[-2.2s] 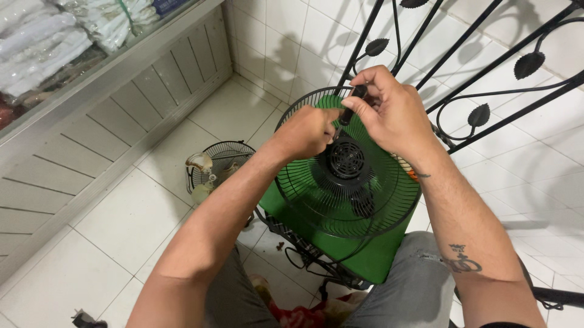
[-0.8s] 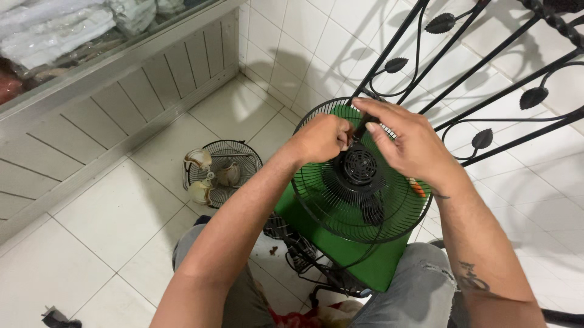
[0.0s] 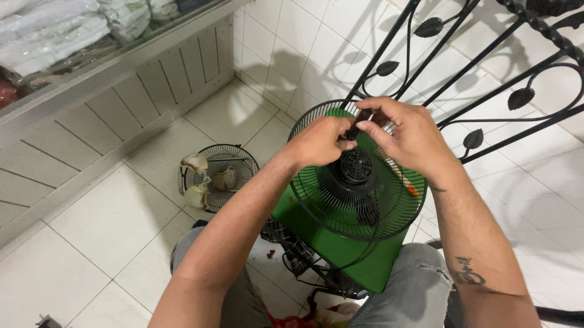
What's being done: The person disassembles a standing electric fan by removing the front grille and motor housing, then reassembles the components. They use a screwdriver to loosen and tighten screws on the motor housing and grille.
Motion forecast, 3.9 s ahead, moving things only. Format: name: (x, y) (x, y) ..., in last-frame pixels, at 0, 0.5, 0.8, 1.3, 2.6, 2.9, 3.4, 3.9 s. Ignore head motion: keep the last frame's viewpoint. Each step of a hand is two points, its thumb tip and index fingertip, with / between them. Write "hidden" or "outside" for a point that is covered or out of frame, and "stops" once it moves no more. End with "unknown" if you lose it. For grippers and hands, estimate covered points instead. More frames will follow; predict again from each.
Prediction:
black-handled screwdriver: (357, 125) (362, 132) (361, 130) (362, 135) (366, 135) (367, 138) (363, 138) (371, 133)
left hand: (350, 146)/(355, 131) (315, 128)/(318, 117) (316, 127)/(322, 117) (318, 129)/(325, 114) (322, 134)/(325, 115) stops
right hand: (361, 128)/(363, 107) (355, 122)/(380, 119) (365, 134)/(358, 122) (362, 141)/(369, 127) (365, 142)/(378, 129) (373, 140)/(373, 125) (373, 137)/(371, 127) (364, 145)/(379, 135)

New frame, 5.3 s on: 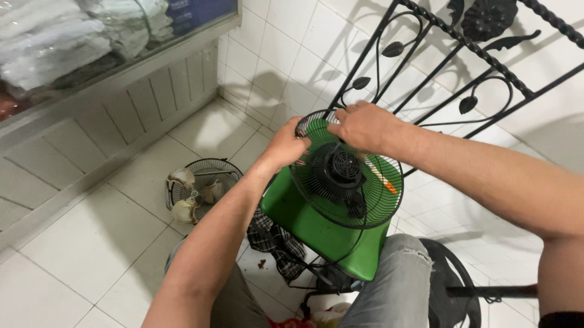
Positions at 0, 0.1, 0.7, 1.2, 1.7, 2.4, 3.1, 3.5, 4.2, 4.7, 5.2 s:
black-handled screwdriver: (340, 138) (337, 140) hidden hidden hidden hidden hidden (365, 127) (418, 171) (431, 171) (429, 175)
black fan motor with rear grille: (345, 168) (343, 169) (343, 168) (341, 168) (344, 173) (344, 174) (339, 179) (346, 176) (352, 157) (370, 141) (370, 143)
left hand: (308, 141)/(309, 122) (308, 140)/(310, 123) (306, 141)/(307, 123) (306, 142)/(306, 120) (310, 146)/(310, 125) (310, 150)/(308, 127) (307, 153)/(305, 131) (304, 156)/(301, 140) (307, 130)/(306, 120) (319, 125)/(315, 108) (321, 136)/(316, 114)
right hand: (348, 148)/(339, 130) (348, 137)/(342, 132) (355, 146)/(347, 139) (341, 147)/(348, 140) (345, 152)/(348, 146) (350, 153)/(348, 147) (341, 151)/(351, 147) (365, 140)/(380, 128) (394, 172)/(398, 180) (407, 167)/(414, 174) (406, 169)/(416, 176)

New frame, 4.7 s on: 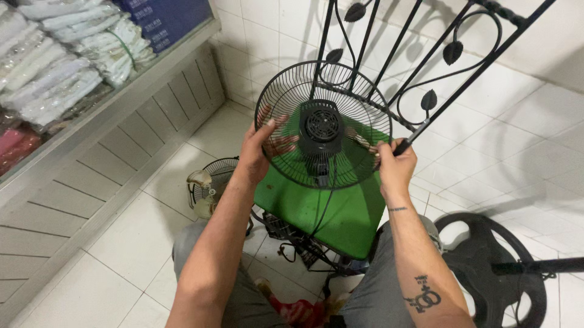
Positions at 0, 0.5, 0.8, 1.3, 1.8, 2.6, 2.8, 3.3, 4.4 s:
black-handled screwdriver: (407, 142) (404, 147) (418, 148) (412, 143) (409, 140) (408, 133) (399, 134) (263, 170) (239, 203)
left hand: (270, 124)/(271, 109) (278, 133)/(274, 114) (274, 123)/(270, 101) (278, 125)/(285, 124) (244, 127)/(252, 124) (227, 130)/(240, 127) (221, 131)/(234, 128) (188, 146)/(193, 143) (209, 212)/(206, 219)
right hand: (382, 144)/(390, 150) (381, 146)/(391, 152) (390, 141)/(401, 149) (388, 145)/(396, 153) (387, 138)/(398, 151) (387, 132)/(397, 140) (390, 131)/(394, 139) (252, 170)/(260, 168) (234, 208)/(236, 205)

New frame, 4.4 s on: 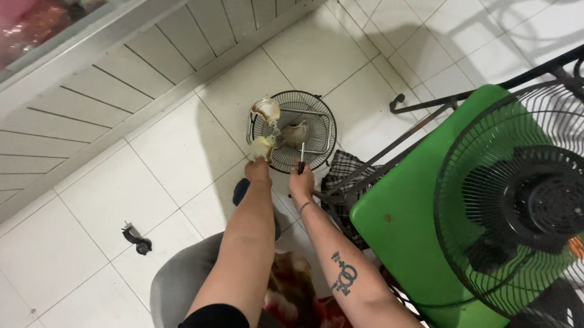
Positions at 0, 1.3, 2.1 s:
black-handled screwdriver: (301, 162) (376, 134) outside
dirty three-blade fan propeller: (276, 131) (312, 59) outside
left hand: (261, 155)/(254, 160) (286, 107)/(288, 102) (464, 124)/(464, 119)
right hand: (294, 167)/(296, 162) (355, 133)/(357, 120) outside

